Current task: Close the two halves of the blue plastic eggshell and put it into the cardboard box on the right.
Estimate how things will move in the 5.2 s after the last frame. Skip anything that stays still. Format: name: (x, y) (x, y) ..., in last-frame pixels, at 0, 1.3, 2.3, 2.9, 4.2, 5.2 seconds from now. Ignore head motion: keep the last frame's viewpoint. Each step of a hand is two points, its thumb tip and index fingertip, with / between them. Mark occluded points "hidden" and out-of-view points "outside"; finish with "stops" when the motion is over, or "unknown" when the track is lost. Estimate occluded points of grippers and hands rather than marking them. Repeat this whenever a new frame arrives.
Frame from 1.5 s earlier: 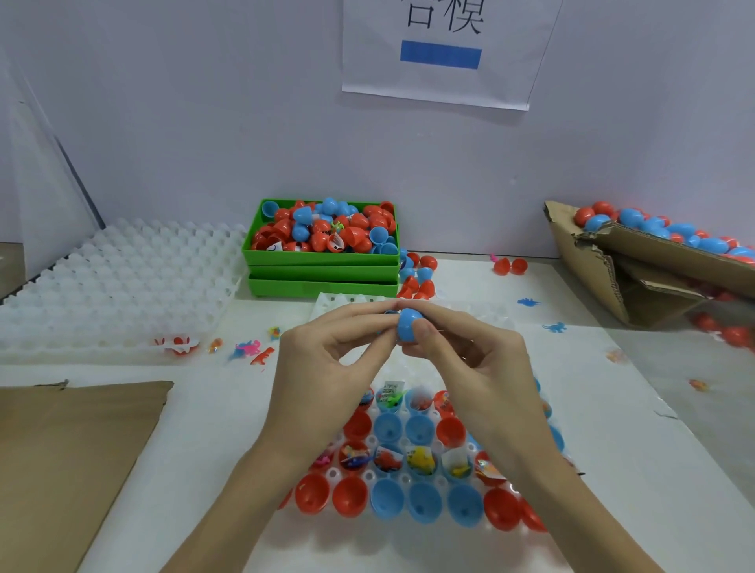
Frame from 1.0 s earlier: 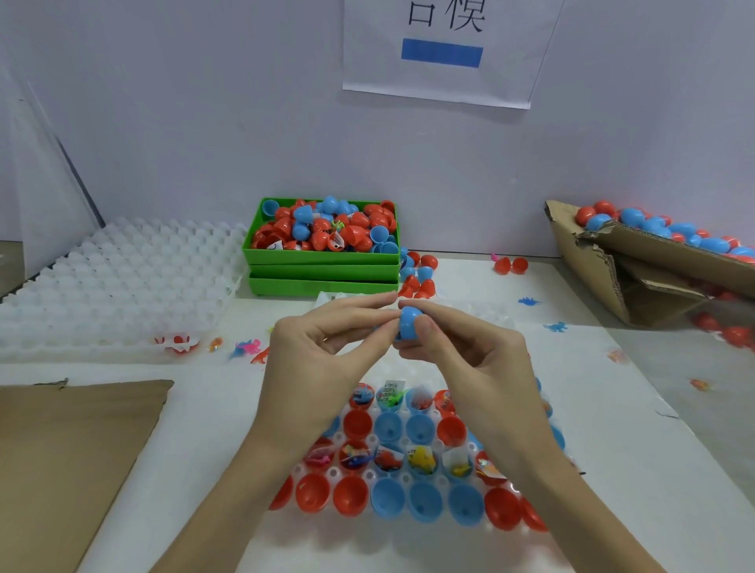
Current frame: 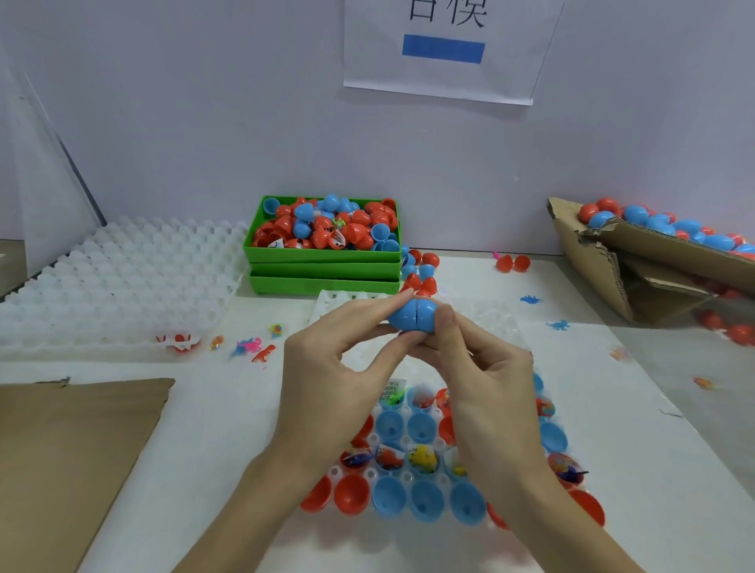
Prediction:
blue plastic eggshell: (414, 315) (398, 324) (405, 323) (479, 245) hidden hidden
blue plastic eggshell: hidden (500, 365) (500, 365) (500, 365) (490, 341) (413, 309)
left hand: (413, 334)/(403, 284) (418, 327)/(405, 303) (392, 312)/(412, 317) (322, 281)/(387, 309) (356, 298)/(388, 322) (398, 325)/(402, 311)
right hand: (445, 312)/(415, 303) (400, 342)/(357, 322) (396, 342)/(412, 289) (489, 239)/(472, 237) (498, 352)/(492, 353) (428, 328)/(426, 301)

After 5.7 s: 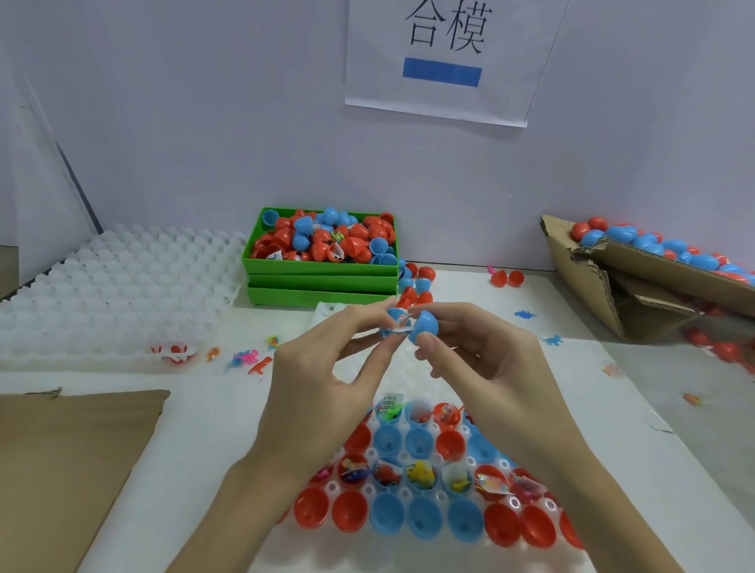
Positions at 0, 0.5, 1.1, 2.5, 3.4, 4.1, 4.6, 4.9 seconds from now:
blue plastic eggshell: (410, 325) (410, 328) (411, 326) (402, 337) (393, 332) (403, 328) (406, 326) (393, 333)
left hand: (398, 339)/(394, 318) (391, 336)/(392, 316) (393, 328)/(392, 323) (387, 339)/(388, 316) (389, 331)/(388, 311) (398, 346)/(387, 304) (401, 344)/(403, 303) (411, 351)/(396, 303)
right hand: (422, 338)/(412, 315) (423, 341)/(409, 310) (429, 330)/(416, 304) (407, 351)/(401, 307) (402, 351)/(406, 309) (415, 340)/(417, 301) (422, 341)/(418, 302) (408, 345)/(402, 314)

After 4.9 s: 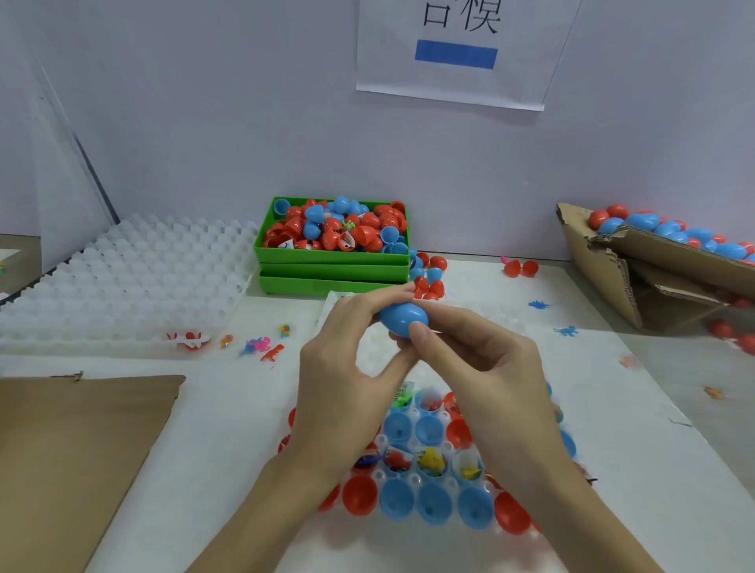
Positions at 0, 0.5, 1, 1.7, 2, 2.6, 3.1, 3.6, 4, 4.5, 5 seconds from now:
blue plastic eggshell: (403, 319) (410, 320) (409, 328) (419, 335) (421, 335) hidden hidden hidden hidden hidden hidden
blue plastic eggshell: (540, 378) (540, 378) (540, 378) (540, 378) (540, 378) (540, 378) (540, 378) (543, 364) (448, 378) (411, 342) (428, 324)
left hand: (422, 338)/(407, 290) (436, 340)/(424, 277) (433, 336)/(420, 308) (411, 321)/(419, 317) (409, 321)/(417, 319) (341, 293)/(378, 337) (350, 293)/(384, 341) (364, 302)/(394, 346) (443, 351)/(449, 332) (393, 310)/(394, 312) (418, 331)/(420, 322)
right hand: (419, 332)/(413, 300) (426, 314)/(381, 311) (413, 335)/(379, 325) (401, 350)/(421, 306) (407, 348)/(416, 308) (604, 214)/(563, 223) (525, 341)/(519, 345) (530, 342)/(537, 339) (439, 353)/(439, 343) (397, 367)/(415, 343) (432, 337)/(415, 310)

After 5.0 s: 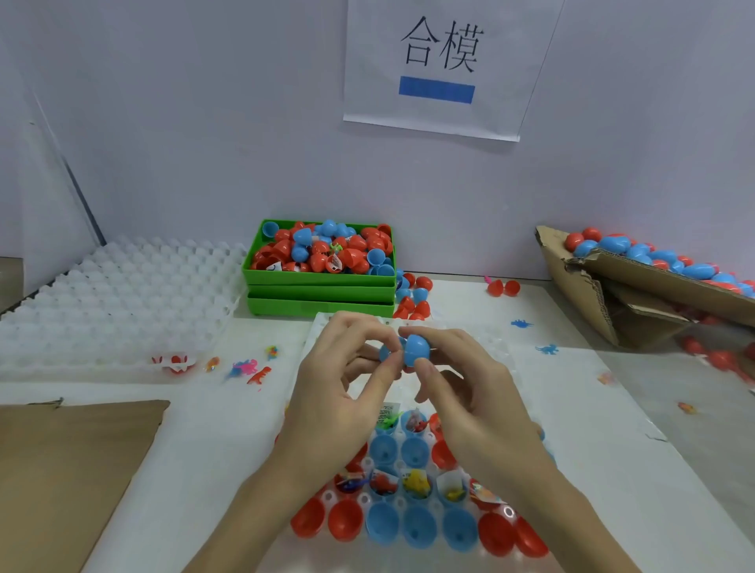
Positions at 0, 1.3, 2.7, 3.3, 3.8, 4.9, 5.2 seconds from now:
blue plastic eggshell: (408, 351) (405, 352) (399, 351) (409, 341) (399, 355) (411, 369) (408, 367)
left hand: (402, 354)/(404, 345) (400, 358)/(405, 345) (387, 347)/(392, 332) (404, 370)/(409, 314) (414, 376)/(406, 308) (400, 344)/(410, 343) (403, 347)/(405, 353)
right hand: (416, 360)/(399, 333) (423, 357)/(414, 331) (410, 362)/(405, 329) (417, 355)/(416, 330) (410, 355)/(369, 347) (388, 383)/(408, 331) (392, 381)/(406, 332)

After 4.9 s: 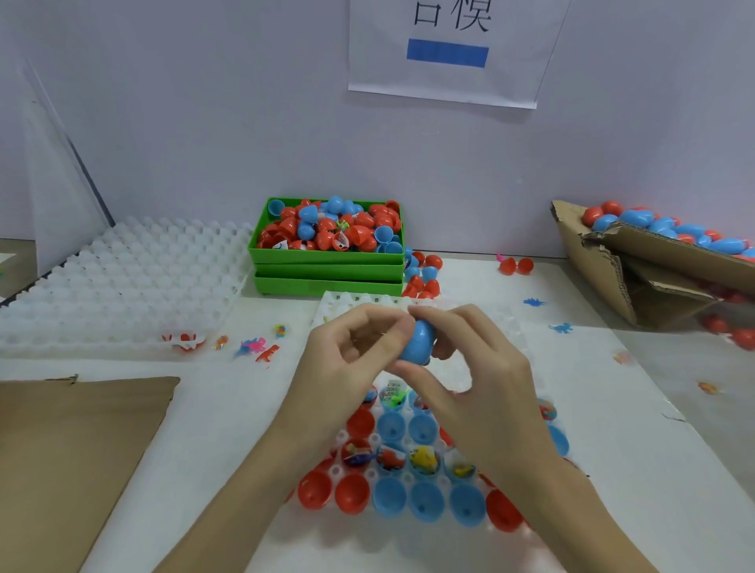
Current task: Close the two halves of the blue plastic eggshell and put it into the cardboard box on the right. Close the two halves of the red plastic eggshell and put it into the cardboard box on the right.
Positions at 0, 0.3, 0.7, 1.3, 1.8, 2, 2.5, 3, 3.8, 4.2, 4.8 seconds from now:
blue plastic eggshell: (416, 343) (413, 341) (452, 308) hidden hidden hidden hidden hidden hidden hidden hidden
red plastic eggshell: hidden hidden hidden hidden (298, 410) (300, 406) (305, 381) (383, 347) (399, 329) (402, 327) (405, 325)
left hand: (406, 320)/(417, 319) (410, 323)/(412, 329) (339, 290)/(390, 329) (380, 321)/(391, 348) (325, 372)/(331, 373) (317, 371)/(334, 357) (311, 352)/(321, 346) (372, 321)/(384, 324) (390, 326)/(392, 314) (386, 331)/(398, 306) (388, 337)/(397, 318)
right hand: (394, 360)/(415, 306) (398, 358)/(413, 308) (439, 305)/(432, 300) (487, 317)/(473, 323) (457, 342)/(443, 352) (455, 343)/(441, 355) (445, 347)/(433, 353) (373, 372)/(385, 345) (400, 346)/(394, 317) (413, 341)/(403, 298) (410, 339)/(406, 311)

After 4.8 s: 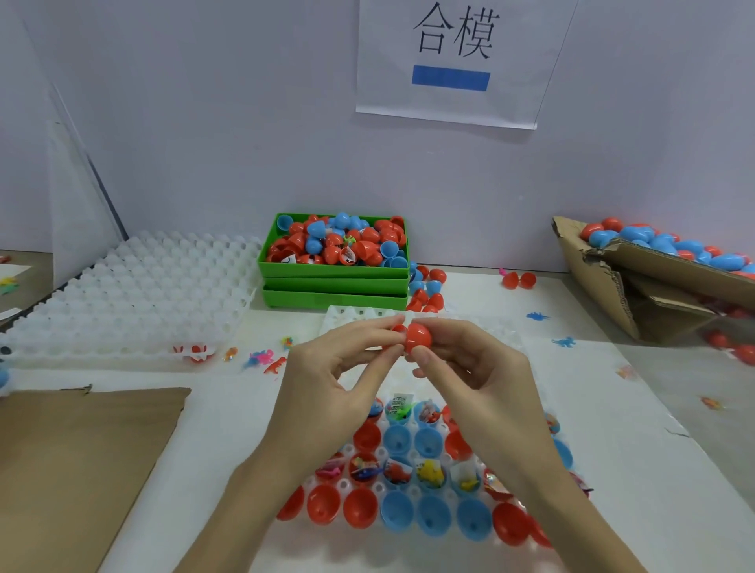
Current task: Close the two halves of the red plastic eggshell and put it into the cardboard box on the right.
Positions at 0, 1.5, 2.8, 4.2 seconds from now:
left hand: (395, 351)/(404, 332) (406, 348)/(405, 315) (398, 349)/(409, 324) (413, 359)/(409, 314)

